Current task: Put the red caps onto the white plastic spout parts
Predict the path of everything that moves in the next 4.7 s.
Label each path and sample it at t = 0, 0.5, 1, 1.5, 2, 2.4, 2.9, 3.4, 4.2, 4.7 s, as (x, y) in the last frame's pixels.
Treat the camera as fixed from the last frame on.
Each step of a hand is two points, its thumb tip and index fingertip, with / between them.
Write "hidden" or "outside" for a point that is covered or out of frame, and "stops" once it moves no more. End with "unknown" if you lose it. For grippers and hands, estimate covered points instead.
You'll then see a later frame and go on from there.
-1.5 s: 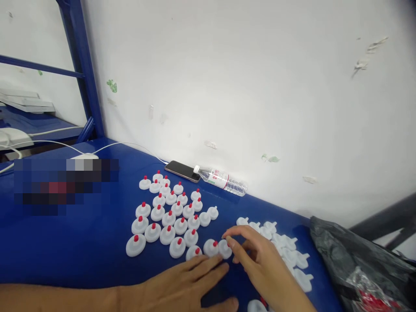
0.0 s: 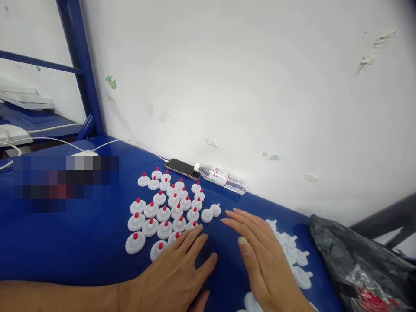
white plastic spout part: (207, 216) (207, 216) (209, 218) (222, 249) (221, 265) (219, 262) (215, 265) (214, 261) (224, 263) (225, 251)
white spout part with red cap: (159, 250) (152, 242) stops
small red cap: hidden hidden hidden hidden hidden hidden hidden (223, 250) (225, 257) (228, 264)
left hand: (209, 290)/(217, 257) (199, 259)/(225, 227) (207, 260)/(223, 229) (207, 292)/(225, 264) (217, 301)/(231, 272) (218, 301)/(231, 268) (215, 303)/(228, 271) (216, 296)/(225, 266) (215, 305)/(238, 272) (210, 296)/(235, 279)
right hand: (240, 243)/(224, 221) (255, 220)/(253, 229) (258, 269)/(248, 263) (254, 263)/(244, 265) (238, 251)/(233, 254) (231, 258)/(227, 261) (223, 261)/(219, 259) (223, 253)/(220, 259) (231, 248)/(223, 229) (225, 272)/(216, 241)

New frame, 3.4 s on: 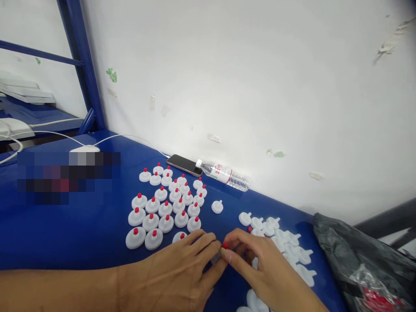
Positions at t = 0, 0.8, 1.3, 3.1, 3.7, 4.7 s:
white plastic spout part: (217, 258) (228, 261) (229, 248) (211, 255) (207, 233) (207, 228)
small red cap: (225, 246) (228, 254) (231, 261) hidden (211, 230) (210, 224)
left hand: (218, 292)/(228, 262) (218, 301)/(241, 269) (213, 293)/(239, 277) outside (216, 295)/(227, 270) (214, 299)/(229, 265)
right hand: (225, 250)/(222, 255) (235, 245)/(226, 226) (228, 269)/(218, 237) (220, 250)/(205, 248) (225, 243)/(217, 224) (224, 248)/(217, 229)

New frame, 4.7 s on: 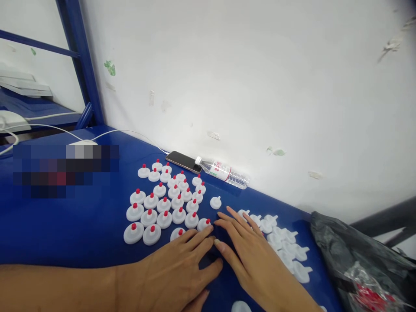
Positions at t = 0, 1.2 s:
right hand: (221, 244)/(215, 225) (245, 246)/(245, 252)

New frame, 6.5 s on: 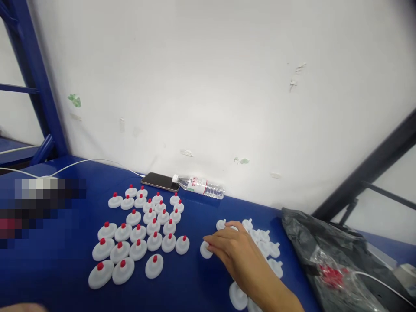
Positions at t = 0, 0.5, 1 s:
white plastic spout part: (206, 250) (209, 248) (208, 233)
right hand: (211, 242)/(203, 249) (212, 243)/(203, 247) (219, 236)/(208, 233)

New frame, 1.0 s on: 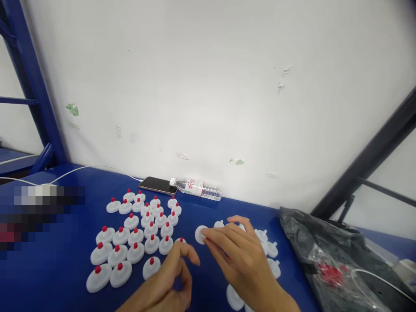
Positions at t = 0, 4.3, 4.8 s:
white plastic spout part: (202, 235) (189, 248) (189, 248)
right hand: (212, 237)/(201, 235) (229, 263)/(228, 263) (220, 248)/(221, 255)

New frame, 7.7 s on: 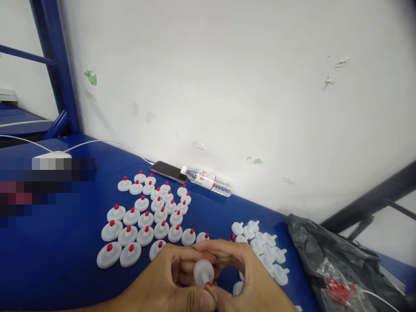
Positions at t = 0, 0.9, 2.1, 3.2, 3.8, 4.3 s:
white plastic spout part: (203, 273) (220, 236) (208, 239) (198, 217) stops
white plastic spout part: (237, 228) (237, 228) (237, 228) (237, 228) (238, 232) (204, 274)
small red cap: (208, 285) hidden (214, 233) (201, 211) stops
left hand: (216, 296)/(220, 277) (197, 287)/(207, 291) (207, 291)/outside outside (196, 307)/(209, 308) (212, 290)/(207, 268)
right hand: (212, 294)/(204, 246) (227, 228)/(224, 234) (218, 235)/(212, 234) (236, 227)/(232, 227) (242, 228)/(242, 233) (219, 244)/(220, 247)

